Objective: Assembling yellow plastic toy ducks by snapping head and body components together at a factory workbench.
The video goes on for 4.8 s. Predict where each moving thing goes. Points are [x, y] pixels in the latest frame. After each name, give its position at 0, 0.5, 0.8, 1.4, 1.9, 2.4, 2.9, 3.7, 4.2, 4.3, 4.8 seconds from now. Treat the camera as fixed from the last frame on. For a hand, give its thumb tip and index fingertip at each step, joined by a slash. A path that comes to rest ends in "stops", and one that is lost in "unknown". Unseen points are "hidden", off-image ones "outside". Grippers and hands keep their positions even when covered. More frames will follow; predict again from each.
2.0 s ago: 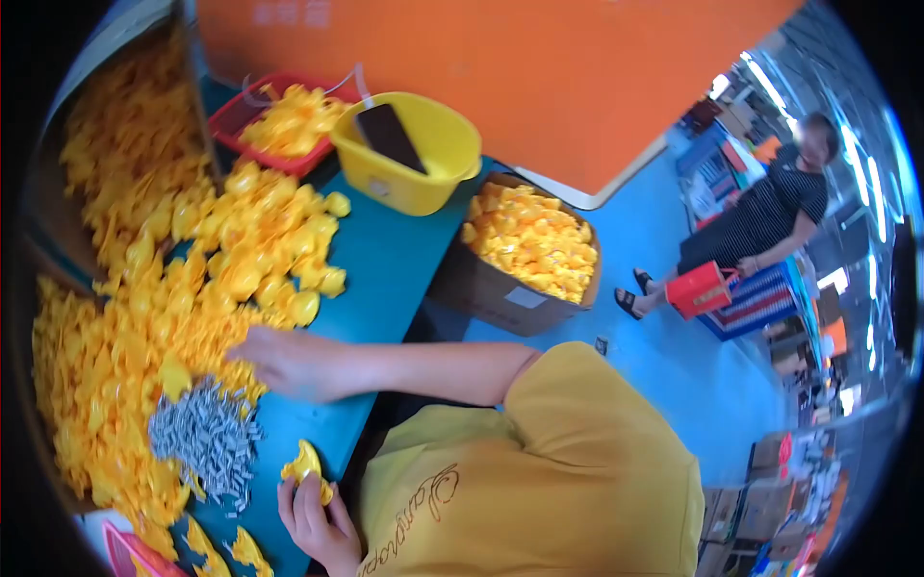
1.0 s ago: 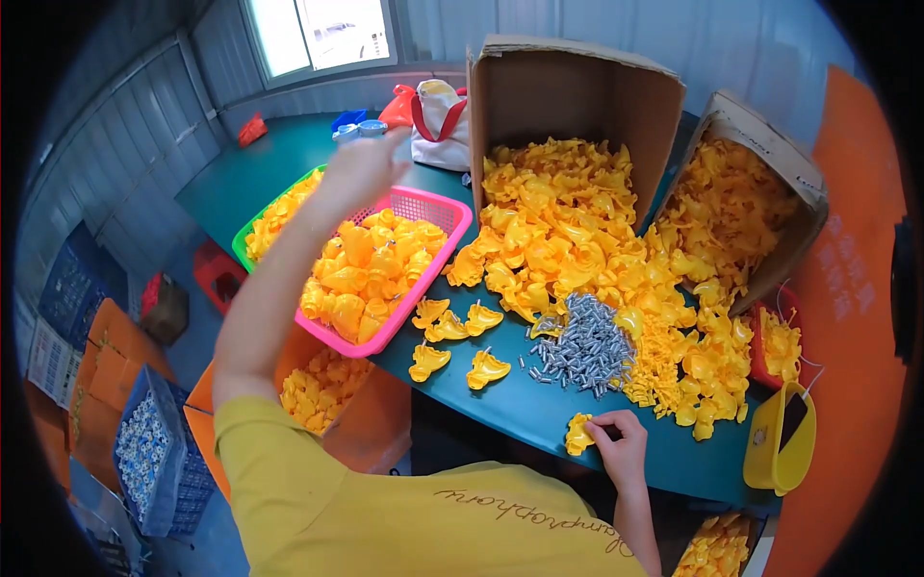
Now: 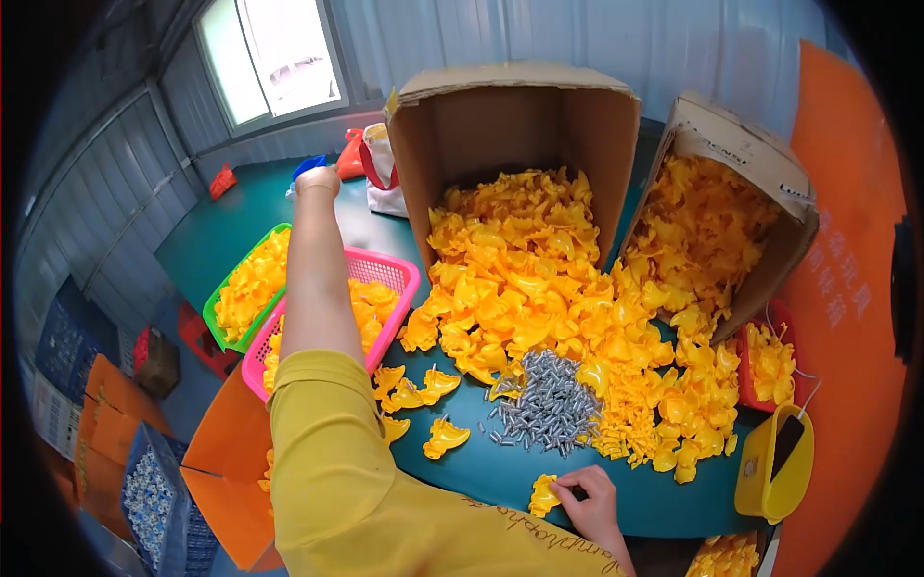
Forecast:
small metal pin: hidden hidden hidden hidden hidden [554, 436] [545, 463] [548, 469] [546, 471] [546, 469] [544, 462]
left hand: [331, 181]/[334, 170] [469, 487]/[491, 476] [524, 517]/[540, 497] [529, 513]/[542, 500] [533, 518]/[540, 498] [528, 513]/[536, 495] [527, 510]/[534, 494] unknown
right hand: [554, 487]/[561, 486] [553, 473]/[559, 469] [554, 480]/[559, 475] [563, 489]/[562, 476] [565, 459]/[564, 449] [559, 440]/[556, 430] [561, 468]/[558, 458] [557, 468]/[552, 465] [552, 468]/[546, 466] [551, 469]/[545, 465] [540, 476]/[545, 472]

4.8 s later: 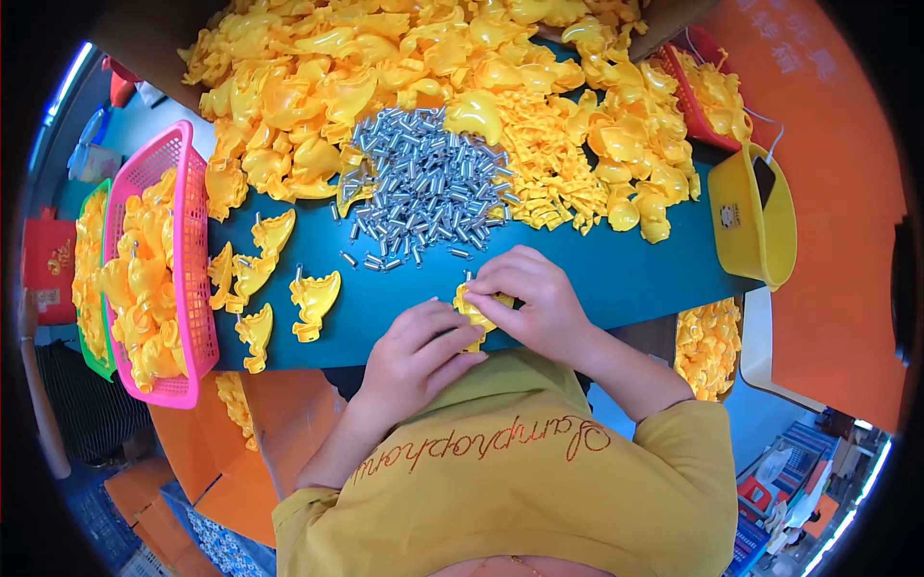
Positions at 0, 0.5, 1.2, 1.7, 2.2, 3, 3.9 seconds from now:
yellow duck shell half: [476, 307] [479, 320] [469, 317] [324, 382] [291, 330] stops
yellow duck shell half: [313, 301] [313, 301] [313, 301] [313, 301] [310, 269] [314, 256] [314, 256]
small metal pin: [468, 277] [459, 283] [453, 276] [302, 348] [293, 330] [279, 301] [279, 301]
left hand: [479, 362]/[474, 328] [479, 357]/[467, 291] [474, 353]/[462, 286] [350, 410]/[311, 358] [324, 363]/[287, 309] [259, 298]/[246, 273] [272, 300]/[268, 289]
right hand: [472, 303]/[476, 294] [584, 191]/[584, 178] [603, 134]/[603, 122] [406, 323]/[384, 309] [347, 276]/[327, 271] [270, 247]/[281, 231] [267, 227]/[267, 227]

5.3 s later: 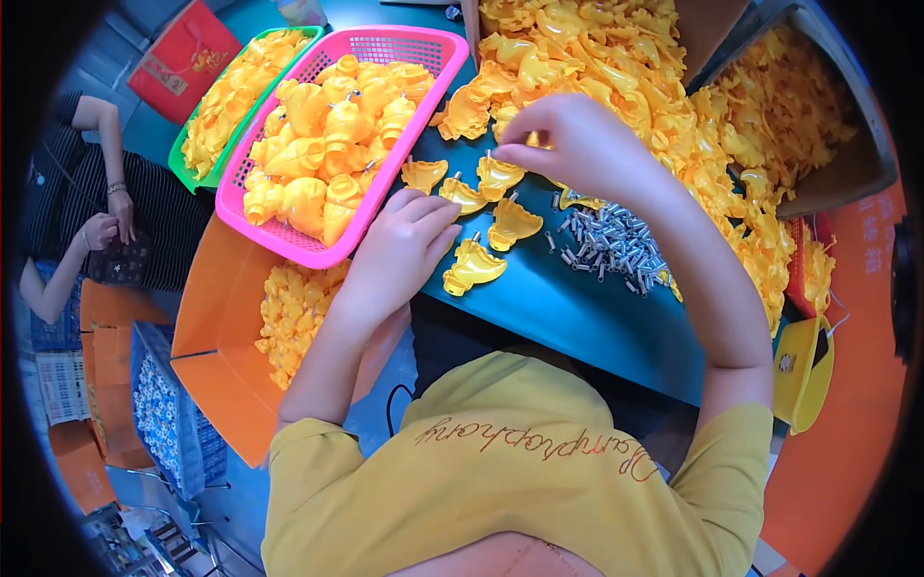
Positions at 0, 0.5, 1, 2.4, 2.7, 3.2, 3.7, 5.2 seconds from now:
yellow duck shell half: hidden hidden hidden [617, 324] [605, 346] [606, 343] [608, 343] [599, 331]
small yellow plastic peg: hidden hidden hidden [668, 292] [665, 305] [657, 317] [667, 321] hidden
left hand: [456, 235]/[458, 211] [487, 282]/[496, 249] [531, 266]/[549, 245] [592, 344]/[602, 337] [586, 368]/[598, 352] [576, 361]/[598, 345] [595, 367]/[605, 353] [586, 358]/[591, 340]
right hand: [503, 158]/[514, 149] [693, 309]/[697, 301] [720, 329]/[724, 325] [671, 301]/[677, 295] [673, 314]/[677, 309] [638, 339]/[651, 322] [659, 330]/[667, 319] [626, 292]/[630, 286]

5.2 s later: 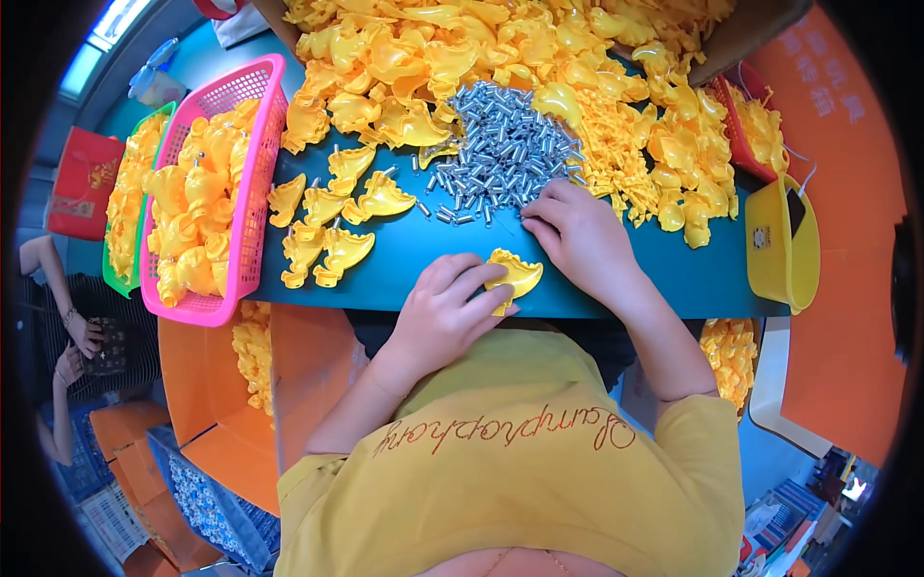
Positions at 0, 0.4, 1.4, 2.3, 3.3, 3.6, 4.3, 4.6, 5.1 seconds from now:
yellow duck cover half: hidden hidden hidden [663, 210] [516, 265] [516, 265] [515, 258] [511, 274] hidden
small metal pin: hidden [519, 248] hidden [496, 249] hidden hidden hidden hidden hidden
left hand: [511, 309]/[505, 288] [507, 313]/[509, 294] [510, 315]/[515, 295] [506, 325]/[502, 259] [524, 304]/[513, 238] stops
right hand: [529, 223]/[531, 214] [526, 248]/[520, 245] [513, 266]/[508, 247] [646, 213]/[669, 195] [526, 289]/[526, 259] [522, 284]/[524, 257] [512, 284]/[520, 263] [499, 301]/[514, 277] [593, 44]/[595, 31]

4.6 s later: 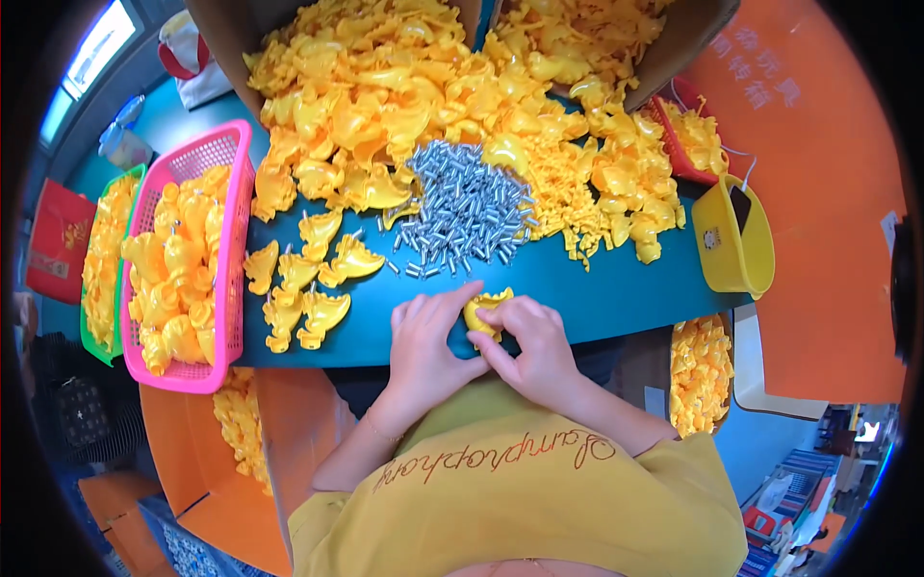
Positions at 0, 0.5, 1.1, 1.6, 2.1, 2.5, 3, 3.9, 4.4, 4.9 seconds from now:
yellow duck shell half: [489, 309] [484, 313] [491, 288] stops
yellow duck cover half: hidden hidden hidden [600, 85] [603, 185] [597, 259] [599, 231] [609, 229] [573, 284] [545, 293]
folded banknote: hidden hidden [297, 226] [321, 217] [150, 54] [192, 14] hidden hidden hidden hidden
left hand: [489, 351]/[478, 288] [493, 352]/[476, 283] [485, 337]/[457, 279] [291, 241]/[293, 237] [142, 65]/[139, 64] [176, 26]/[179, 23] [190, 26]/[196, 22] [184, 56]/[192, 45] unknown
right hand: [474, 342]/[485, 318] [535, 90]/[537, 77] [565, 46]/[567, 42] [610, 79]/[603, 67] [610, 222]/[609, 204] [608, 230]/[607, 219] [613, 221]/[613, 212] [621, 223]/[622, 210] [584, 274]/[581, 257] [546, 331]/[549, 272]

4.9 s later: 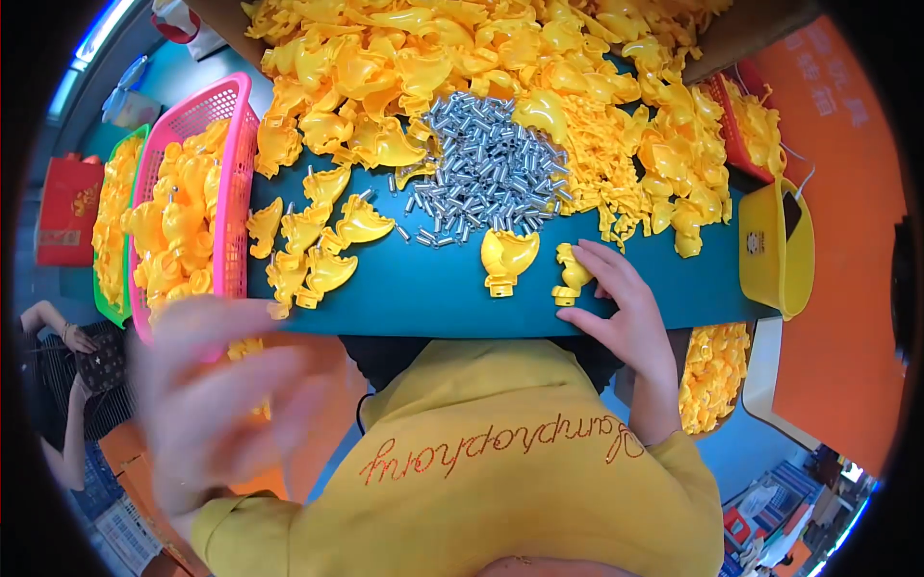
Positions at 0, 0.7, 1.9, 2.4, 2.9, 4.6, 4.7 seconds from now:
yellow duck shell half: [507, 260] [511, 283] [517, 296] [513, 296] [517, 306] hidden hidden
yellow duck cover half: [570, 274] [513, 276] [516, 292] [513, 291] [522, 301] hidden hidden
small metal pin: [494, 226] [496, 242] hidden hidden [515, 285] hidden hidden
left hand: [257, 358]/[215, 315] [498, 319]/[490, 237] [502, 330]/[507, 249] [504, 328]/[506, 246] [514, 345]/[491, 261] [394, 214]/[381, 241] [378, 210]/[364, 236]
right hand: [565, 314]/[577, 252] [519, 327]/[520, 257] [528, 341]/[525, 284] [523, 341]/[517, 282] [533, 326]/[535, 268] [567, 292]/[553, 237] [552, 294]/[539, 243]

